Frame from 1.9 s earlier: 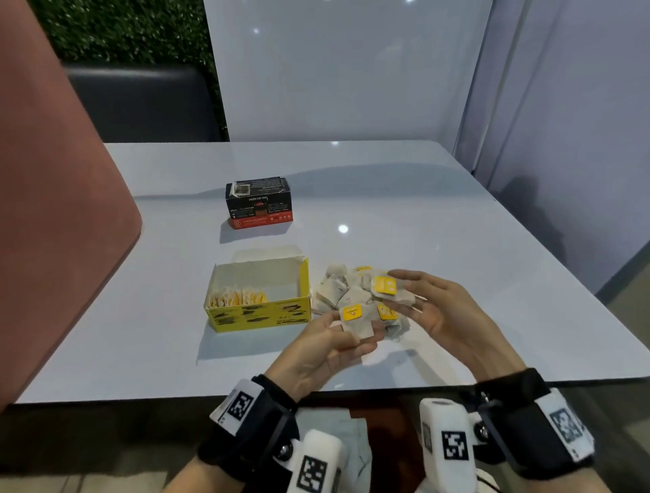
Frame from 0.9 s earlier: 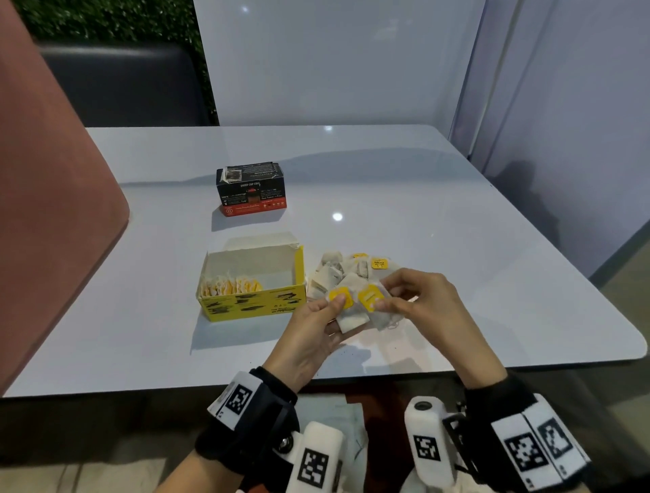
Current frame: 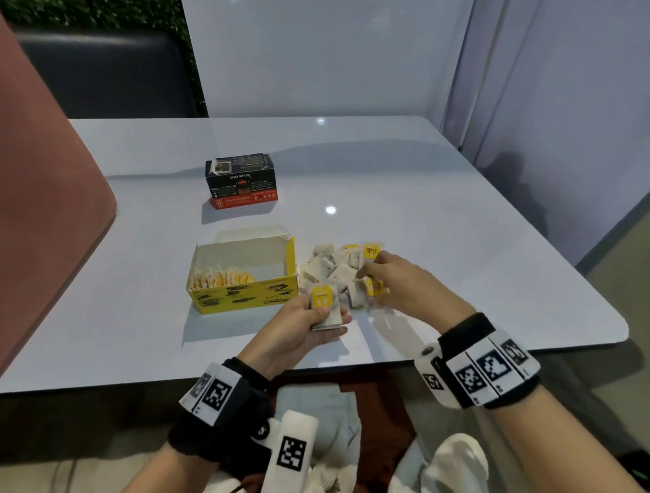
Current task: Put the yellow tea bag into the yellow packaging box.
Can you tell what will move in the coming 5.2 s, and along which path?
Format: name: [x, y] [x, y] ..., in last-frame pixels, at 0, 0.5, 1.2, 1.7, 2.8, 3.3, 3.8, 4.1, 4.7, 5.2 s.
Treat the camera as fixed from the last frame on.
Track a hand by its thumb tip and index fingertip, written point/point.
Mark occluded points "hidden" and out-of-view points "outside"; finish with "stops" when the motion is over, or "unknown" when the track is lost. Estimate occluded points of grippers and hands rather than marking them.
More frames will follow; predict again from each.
stack of yellow-tagged tea bags: [325, 306] [324, 311] [328, 313] [339, 307] [321, 312] [344, 321] [342, 328] [340, 327] [337, 325] [332, 320]
yellow-tagged tea bag: hidden hidden hidden hidden [389, 289] [355, 272] hidden hidden hidden hidden
yellow-tagged tea bag: hidden hidden hidden hidden hidden hidden [334, 289] [330, 290] [348, 272] hidden
left hand: [329, 303]/[343, 300] [314, 277]/[342, 299] [318, 276]/[346, 304] [327, 275]/[359, 283] [326, 300]/[341, 306] [325, 279]/[368, 305] [349, 328]/[365, 327] [347, 330]/[359, 325] [344, 323]/[355, 322] [330, 326]/[354, 313]
right hand: [372, 299]/[358, 275] [362, 281]/[360, 279] [390, 265]/[377, 270] [359, 315]/[351, 317] [394, 290]/[402, 279] [363, 271]/[368, 265] [359, 304]/[354, 306] [344, 290]/[325, 275] [350, 266]/[352, 258] [339, 318]/[340, 312]

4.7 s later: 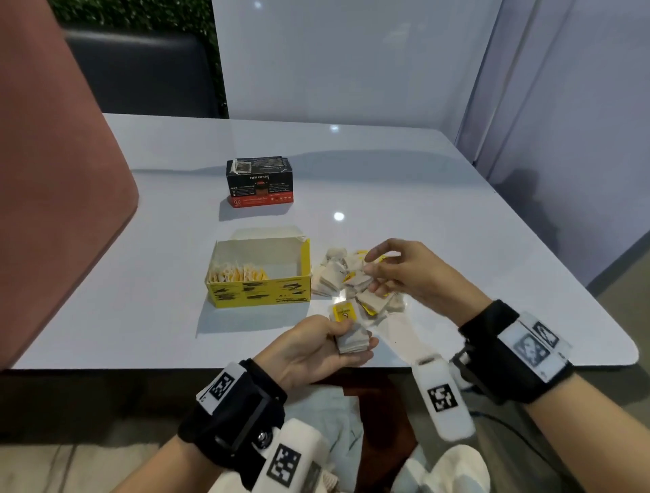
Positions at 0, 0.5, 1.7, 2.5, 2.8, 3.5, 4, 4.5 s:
stack of yellow-tagged tea bags: [348, 326] [343, 322] [285, 259] [272, 259] [244, 260] [233, 255] [238, 250] [238, 250]
left hand: [354, 325]/[366, 325] [342, 327]/[366, 316] [289, 272]/[242, 201] [200, 263]/[204, 232] [209, 261]/[221, 267] [215, 266]/[235, 264] [211, 263]/[233, 258] [237, 224]/[218, 198]
right hand: [364, 270]/[366, 262] [350, 320]/[352, 315] [293, 264]/[276, 248] [273, 253]/[264, 255] [247, 256]/[235, 253] [247, 246]/[244, 244] [323, 225]/[317, 220] [389, 263]/[392, 254]

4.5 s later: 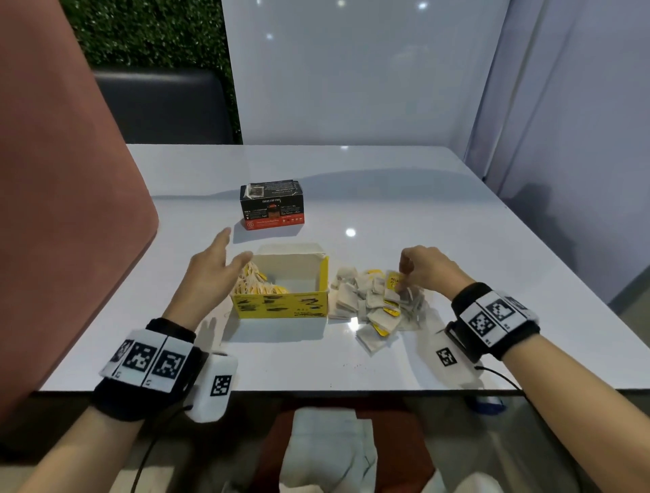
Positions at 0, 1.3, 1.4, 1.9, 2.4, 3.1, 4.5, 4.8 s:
stack of yellow-tagged tea bags: hidden [340, 324] [337, 322] [346, 338] [360, 340] [333, 337] [344, 335] [345, 330]
left hand: [250, 248]/[232, 224] [351, 321]/[360, 325] [349, 324]/[362, 325] [357, 346]/[369, 344] [368, 355]/[386, 348] [346, 332]/[361, 342] [353, 322]/[373, 324] [335, 301]/[371, 306]
right hand: [400, 283]/[402, 273] [425, 273]/[414, 273] [427, 270]/[414, 273] [418, 298]/[419, 280] [367, 319]/[365, 315] [388, 320]/[372, 321] [359, 375]/[357, 360] [353, 345]/[358, 347]

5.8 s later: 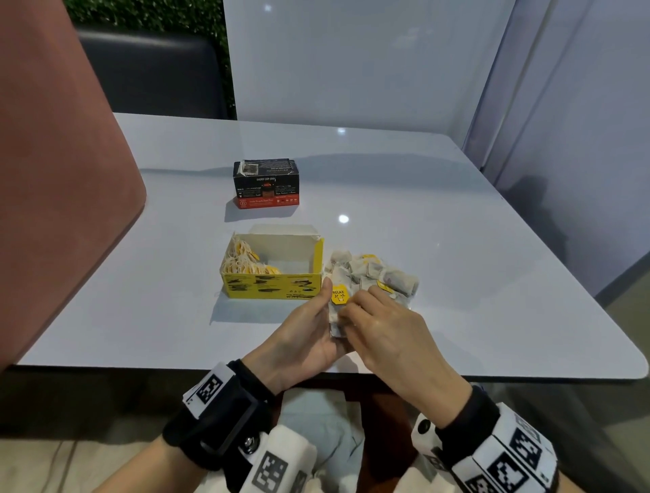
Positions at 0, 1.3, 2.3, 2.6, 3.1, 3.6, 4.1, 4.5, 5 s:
stack of yellow-tagged tea bags: [339, 309] [328, 312] [344, 315] [307, 271] [279, 257] [260, 261] [264, 255] stops
left hand: [327, 279]/[374, 289] [323, 281]/[355, 308] [353, 334]/[363, 321] [318, 282]/[272, 228] [236, 254]/[222, 224] [236, 262]/[252, 256] [243, 264]/[242, 244] [244, 267]/[235, 247] [245, 267]/[248, 253]
right hand: [349, 328]/[352, 331] [376, 317]/[370, 307] [344, 308]/[329, 286] [311, 281]/[298, 262] [281, 244]/[267, 245] [263, 250]/[249, 246] [287, 258]/[292, 252] [293, 260]/[296, 258] [277, 271]/[282, 267]

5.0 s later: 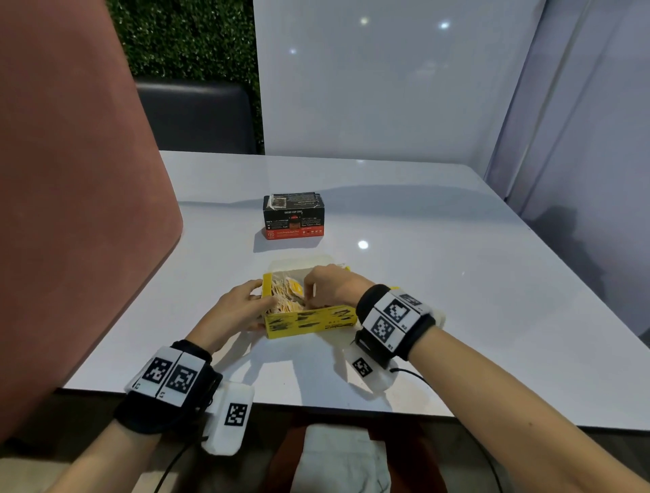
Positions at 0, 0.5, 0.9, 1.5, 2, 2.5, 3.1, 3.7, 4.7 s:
stack of yellow-tagged tea bags: hidden hidden [417, 313] [389, 292] [330, 345] [335, 347] [356, 348] [357, 354] [368, 354]
yellow-tagged tea bag: hidden hidden hidden hidden hidden [382, 294] [371, 344] [371, 343] [376, 333]
left hand: [274, 299]/[277, 285] [266, 296]/[261, 278] [244, 297]/[261, 277] [372, 316]/[378, 310] [342, 328]/[362, 337] [337, 324]/[357, 337] [355, 327]/[378, 329] [351, 316]/[385, 323] [361, 330]/[387, 333]
right hand: [305, 302]/[309, 298] [339, 267]/[338, 269] [426, 330]/[423, 306] [408, 306]/[399, 303] [359, 322]/[358, 297] [392, 293]/[391, 290] [365, 343]/[374, 340] [371, 334]/[384, 316] [389, 344]/[382, 338]

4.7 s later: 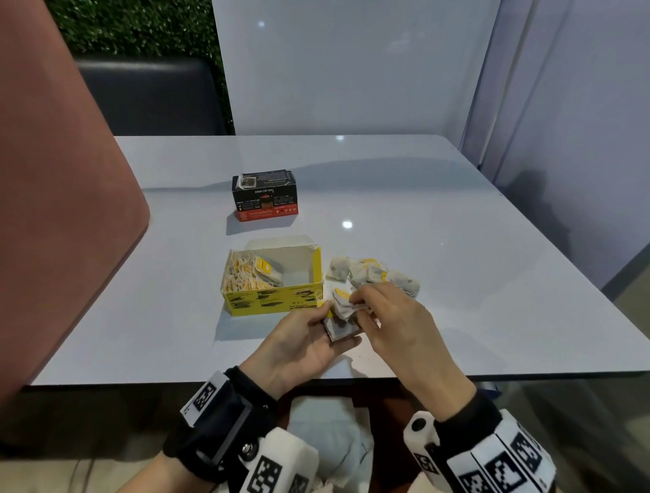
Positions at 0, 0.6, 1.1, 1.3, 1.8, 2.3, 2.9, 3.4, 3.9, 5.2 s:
stack of yellow-tagged tea bags: [340, 324] [327, 324] [322, 323] [329, 326] [333, 320] [337, 325] [327, 319] [330, 321] [340, 326] [281, 273]
yellow-tagged tea bag: hidden hidden hidden [363, 277] [381, 261] [341, 321] hidden hidden hidden hidden
left hand: [333, 301]/[358, 302] [329, 315]/[347, 318] [336, 320]/[344, 317] [339, 308]/[347, 312] [330, 290]/[354, 306] [351, 317]/[362, 314] [317, 291]/[340, 298] [326, 294]/[341, 303] [356, 346]/[366, 323] [238, 298]/[241, 262]
right hand: [358, 312]/[352, 307] [391, 285]/[380, 279] [374, 283]/[382, 274] [360, 291]/[377, 278] [393, 248]/[389, 253] [344, 314]/[347, 306] [353, 282]/[348, 285] [332, 326]/[317, 305] [333, 332]/[307, 310] [288, 268]/[280, 272]

